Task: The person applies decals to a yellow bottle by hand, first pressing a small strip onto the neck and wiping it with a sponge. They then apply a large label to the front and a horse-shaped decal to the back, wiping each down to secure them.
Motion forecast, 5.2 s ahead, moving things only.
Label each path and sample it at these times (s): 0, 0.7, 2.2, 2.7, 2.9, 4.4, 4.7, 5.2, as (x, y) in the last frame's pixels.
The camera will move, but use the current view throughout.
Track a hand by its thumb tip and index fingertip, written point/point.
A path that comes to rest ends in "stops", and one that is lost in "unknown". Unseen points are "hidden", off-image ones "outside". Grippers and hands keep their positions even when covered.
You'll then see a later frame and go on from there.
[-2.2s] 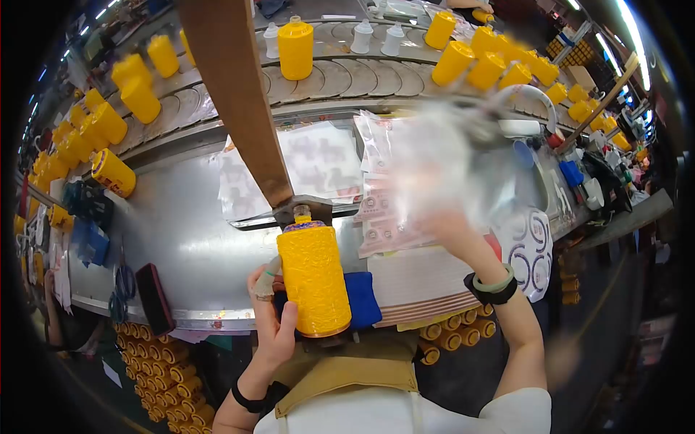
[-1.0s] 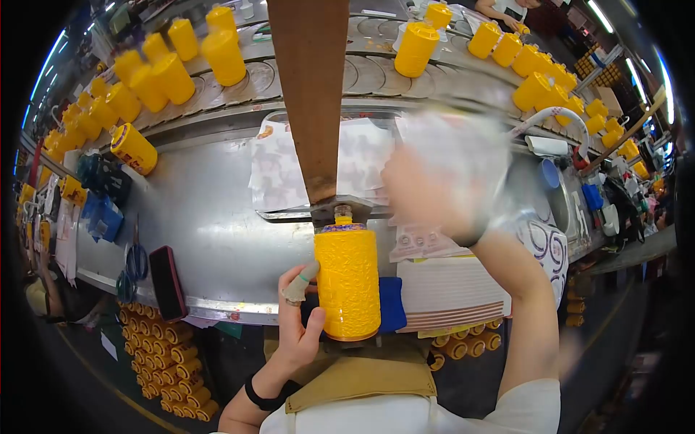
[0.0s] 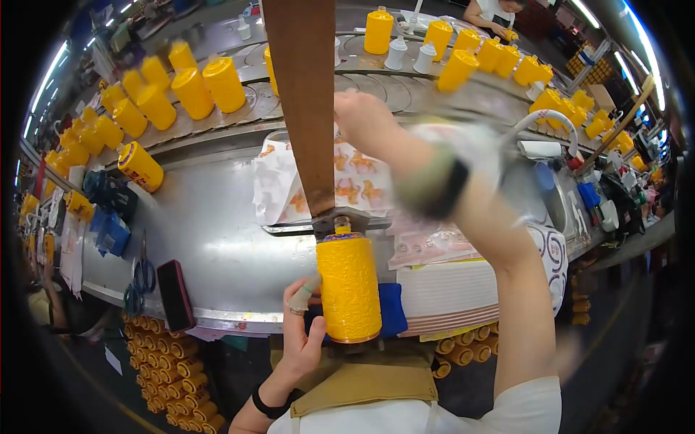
yellow textured bottle: (349, 286) (372, 298) stops
white cover paper sheet: (291, 163) (430, 101) (433, 154) (442, 156) (439, 156) (441, 156) (437, 153) (438, 146)
left hand: (323, 316)/(313, 282) (309, 307)/(313, 274) (494, 197)/(489, 179) (488, 177)/(486, 157) (487, 180)/(481, 159) (482, 182)/(471, 174) (475, 180)/(463, 171) (469, 175)/(443, 162)
right hand: (335, 118)/(328, 114) (502, 84)/(500, 80) (484, 171)/(486, 167) (474, 169)/(480, 164) (474, 171)/(482, 162) (481, 173)/(478, 176) (491, 161)/(485, 164) (448, 158)/(450, 162)

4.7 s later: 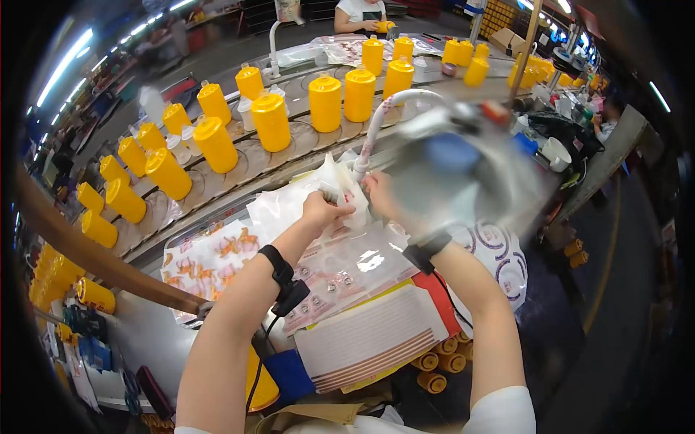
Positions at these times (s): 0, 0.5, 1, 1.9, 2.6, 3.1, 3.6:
white cover paper sheet: (304, 202) (293, 199) (285, 205) (375, 177) (442, 249) (530, 311) hidden
green and black wiping pad: hidden hidden hidden (417, 266) (465, 348) (477, 370) (515, 339)
left hand: (352, 212)/(339, 206) (320, 221)/(297, 216) (201, 359)/(181, 320) (209, 378)/(196, 351) (203, 374)/(192, 351) (199, 363)/(192, 341) (199, 370)/(189, 350)
right hand: (366, 181)/(363, 186) (307, 206)/(319, 205) (316, 189)/(315, 180) (417, 225)/(415, 208) (475, 287)/(472, 278) (520, 327)/(521, 322) (525, 340)/(521, 334)

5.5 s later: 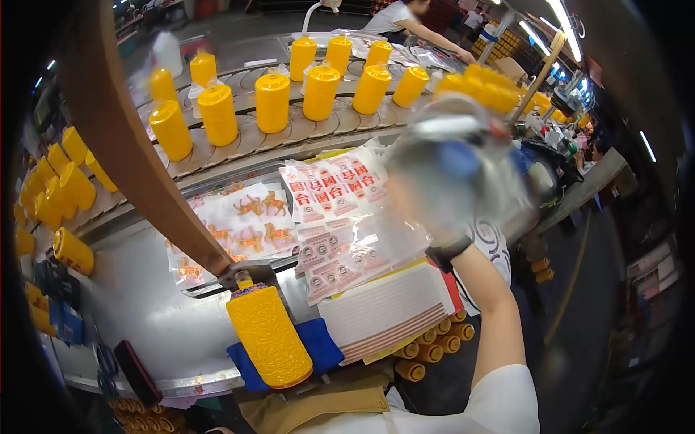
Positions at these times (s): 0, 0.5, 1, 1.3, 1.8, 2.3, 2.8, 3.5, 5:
red Chinese character decal: hidden hidden hidden hidden hidden hidden hidden (257, 323) (268, 336)
green and black wiping pad: hidden hidden hidden hidden hidden hidden (360, 332) (333, 358) (314, 333)

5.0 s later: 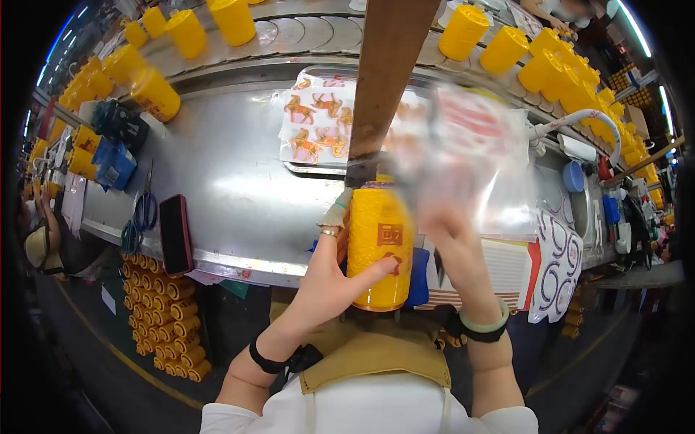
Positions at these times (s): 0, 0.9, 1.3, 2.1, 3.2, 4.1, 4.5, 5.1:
green and black wiping pad: (439, 264) (432, 257) (429, 254) (431, 244) stops
left hand: (388, 265)/(357, 196) (390, 265)/(356, 193) (376, 243)/(351, 187) (373, 227)/(354, 184) (388, 244)/(356, 184) (371, 224)/(353, 184) stops
right hand: (417, 219)/(424, 217) (389, 205)/(403, 197) (410, 210)/(412, 200) (396, 233)/(414, 197) stops

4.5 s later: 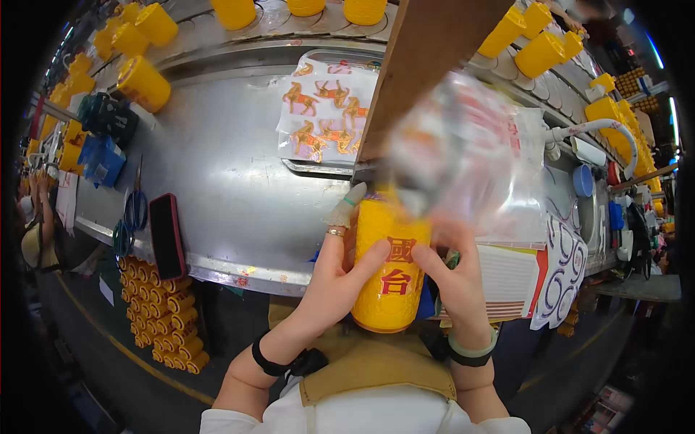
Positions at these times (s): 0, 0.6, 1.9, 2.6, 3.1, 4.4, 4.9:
green and black wiping pad: (450, 258) (449, 259) (434, 273) (448, 246) (458, 223) (395, 247) (456, 274)
left hand: (385, 244)/(362, 190) (386, 245)/(362, 188) (391, 247)/(366, 190) (402, 254)/(370, 193) (389, 241)/(371, 191) (405, 260)/(370, 192) (387, 280)/(361, 211)
right hand: (409, 251)/(431, 207) (408, 250)/(430, 207) (422, 249)/(436, 211) (423, 213)/(393, 161) (467, 204)/(462, 176) (425, 241)/(417, 212) (448, 252)/(458, 230)

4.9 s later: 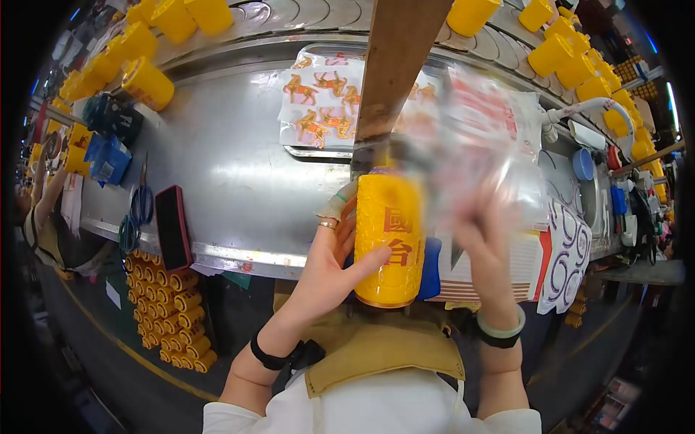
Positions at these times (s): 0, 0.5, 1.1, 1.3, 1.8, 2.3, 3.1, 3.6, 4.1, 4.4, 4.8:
green and black wiping pad: (456, 244) (441, 255) (448, 230) (394, 240) (408, 279) (454, 223) (441, 249) (440, 220) (419, 240) (374, 267) (358, 222)
left hand: (388, 251)/(360, 187) (385, 250)/(358, 182) (362, 231)/(358, 183) unknown
right hand: (446, 222)/(456, 200) (402, 252)/(425, 235) (462, 219)/(463, 188) (429, 263)/(420, 250) (423, 289)/(426, 273) (468, 216)/(473, 191) (401, 250)/(424, 231) (454, 224)/(459, 192) (438, 239)/(443, 210) (390, 288)/(382, 278) (380, 249)/(380, 236)

